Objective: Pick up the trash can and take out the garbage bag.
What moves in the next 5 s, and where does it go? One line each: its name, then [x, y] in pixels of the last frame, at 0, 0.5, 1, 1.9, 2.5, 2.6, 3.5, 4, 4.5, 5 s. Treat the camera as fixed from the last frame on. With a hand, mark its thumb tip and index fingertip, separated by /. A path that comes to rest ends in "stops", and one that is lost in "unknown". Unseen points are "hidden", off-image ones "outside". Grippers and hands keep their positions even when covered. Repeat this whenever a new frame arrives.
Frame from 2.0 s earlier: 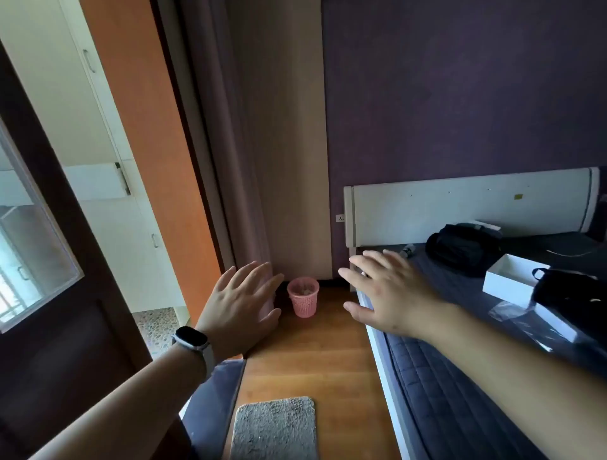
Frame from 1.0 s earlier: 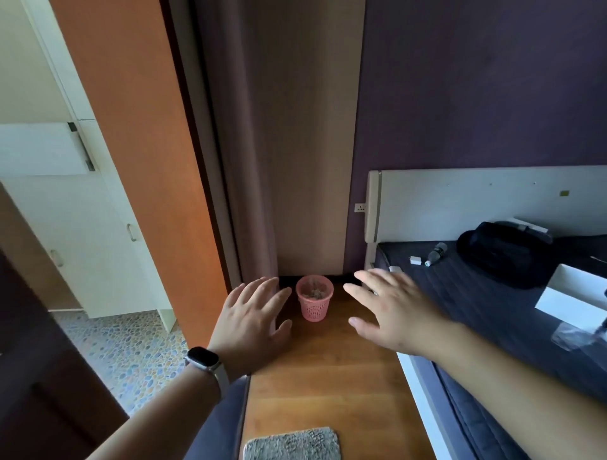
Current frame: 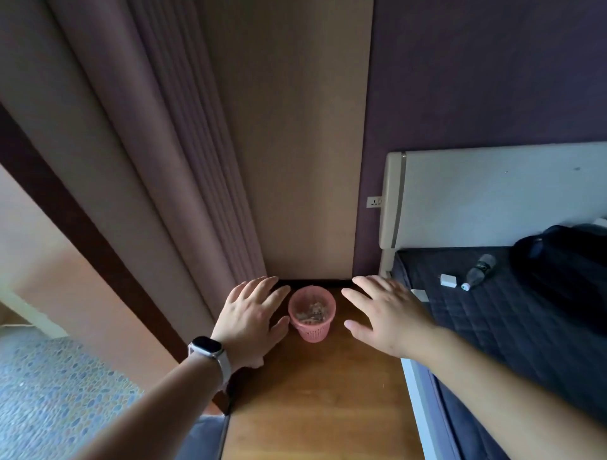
left hand: [286, 321]/[283, 292] [290, 271]/[284, 261] [292, 241]/[285, 239] [299, 313]/[291, 306] [295, 322]/[297, 324] [295, 322]/[298, 323] [285, 328]/[288, 326] [289, 323]/[295, 325] [288, 321]/[290, 322] [286, 326]/[288, 323]
right hand: [346, 318]/[344, 289] [341, 263]/[340, 247] [332, 234]/[333, 227] [324, 293]/[321, 286] [326, 291]/[327, 298] [327, 289]/[325, 297] [326, 294]/[325, 293] [322, 291]/[322, 299] [323, 299]/[326, 299] [319, 297]/[319, 294]

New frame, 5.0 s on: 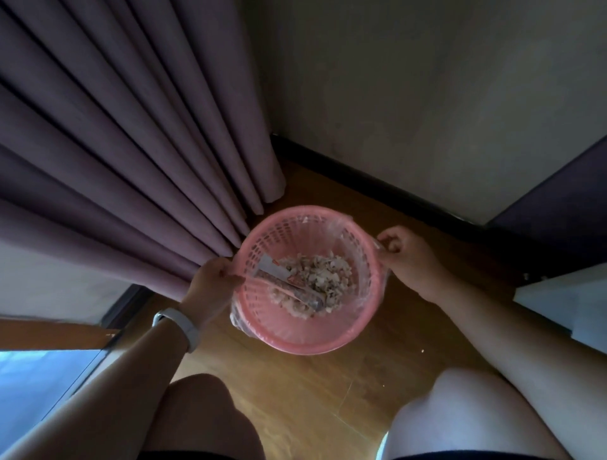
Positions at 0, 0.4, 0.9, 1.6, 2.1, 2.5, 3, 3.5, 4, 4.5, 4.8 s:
clear plastic garbage bag with scraps: [309, 283] [309, 274] [314, 282] [314, 278] [310, 278] [310, 281] [314, 292] [312, 277] [314, 289] [314, 273] [316, 263]
left hand: [239, 279]/[240, 277] [246, 230]/[255, 240] [261, 226]/[262, 242] [265, 215]/[261, 225] [272, 213]/[274, 216] [275, 248]/[263, 222] [250, 286]/[250, 295] [241, 252]/[250, 269] [232, 248]/[248, 263] [206, 244]/[215, 240] [243, 229]/[252, 238]
right hand: [368, 250]/[374, 240] [353, 209]/[345, 232] [347, 214]/[344, 240] [347, 218]/[361, 225] [344, 226]/[352, 234] [345, 228]/[347, 212] [374, 266]/[376, 258] [390, 228]/[382, 233] [376, 236]/[369, 253] [416, 243]/[423, 240] [386, 232]/[385, 224]

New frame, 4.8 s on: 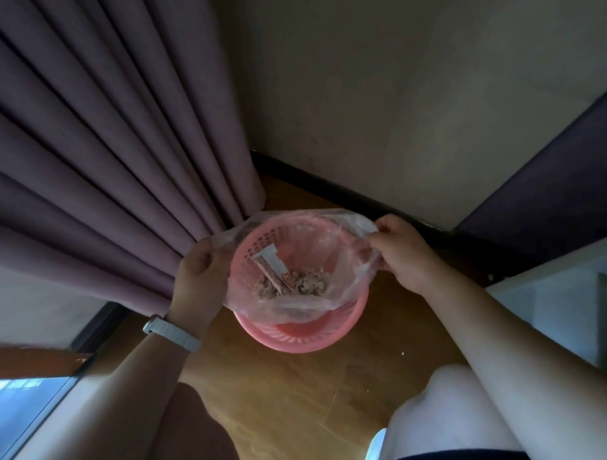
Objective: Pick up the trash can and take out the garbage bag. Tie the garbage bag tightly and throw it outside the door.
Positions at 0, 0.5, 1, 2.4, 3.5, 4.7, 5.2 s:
left hand: [226, 239]/[235, 248] [295, 245]/[302, 248] [291, 220]/[295, 229] unknown
right hand: [362, 238]/[361, 231] [322, 236]/[309, 246] [302, 240]/[314, 244] unknown

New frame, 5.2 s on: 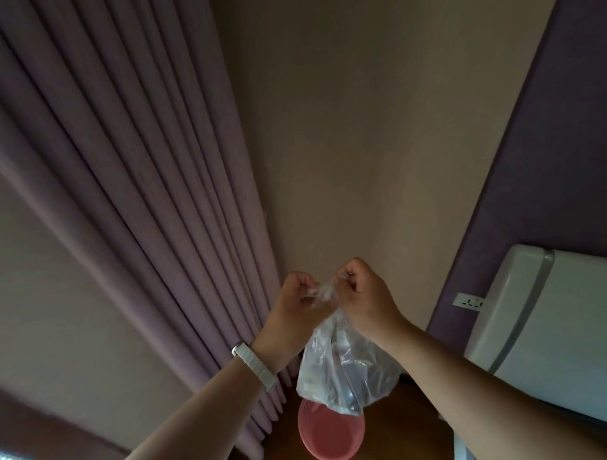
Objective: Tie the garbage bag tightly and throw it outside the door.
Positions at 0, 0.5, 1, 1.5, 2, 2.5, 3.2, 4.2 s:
clear plastic garbage bag with scraps: [344, 360] [328, 381] [339, 347] [321, 363] [321, 347] [322, 339] [316, 331] [284, 365]
left hand: [334, 301]/[317, 292] [328, 301]/[315, 296] [324, 298]/[330, 304] [316, 296]/[317, 307] [323, 300]/[326, 312] [306, 300]/[318, 292] [268, 291]/[269, 303] [285, 299]/[285, 297]
right hand: [336, 276]/[338, 284] [325, 291]/[324, 286] [334, 297]/[345, 311] [329, 319]/[325, 314] [322, 304]/[324, 299] [326, 296]/[322, 292] [365, 275]/[366, 279] [270, 295]/[271, 306]

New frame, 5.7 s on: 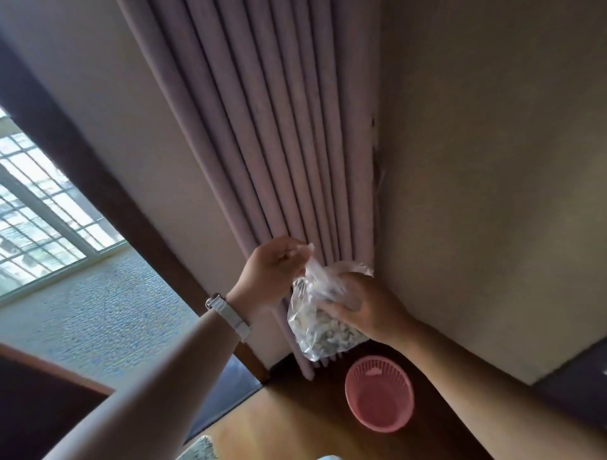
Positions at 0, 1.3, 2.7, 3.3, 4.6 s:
clear plastic garbage bag with scraps: [322, 316] outside hidden hidden hidden
left hand: [313, 247]/[309, 256] outside unknown
right hand: [320, 301]/[325, 276] outside unknown

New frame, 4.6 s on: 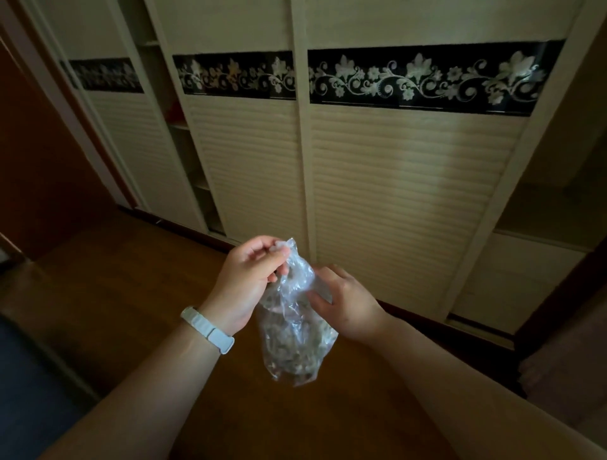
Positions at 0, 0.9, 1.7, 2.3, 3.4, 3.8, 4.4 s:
clear plastic garbage bag with scraps: [295, 321] [162, 215] [122, 173] [86, 174] [4, 167] outside outside
left hand: [286, 250]/[289, 251] [152, 172]/[155, 173] [105, 147]/[108, 147] [67, 150]/[70, 148] outside outside outside
right hand: [306, 293]/[303, 268] [176, 205]/[177, 195] [116, 162]/[114, 167] [79, 165]/[83, 172] [1, 163]/outside outside outside

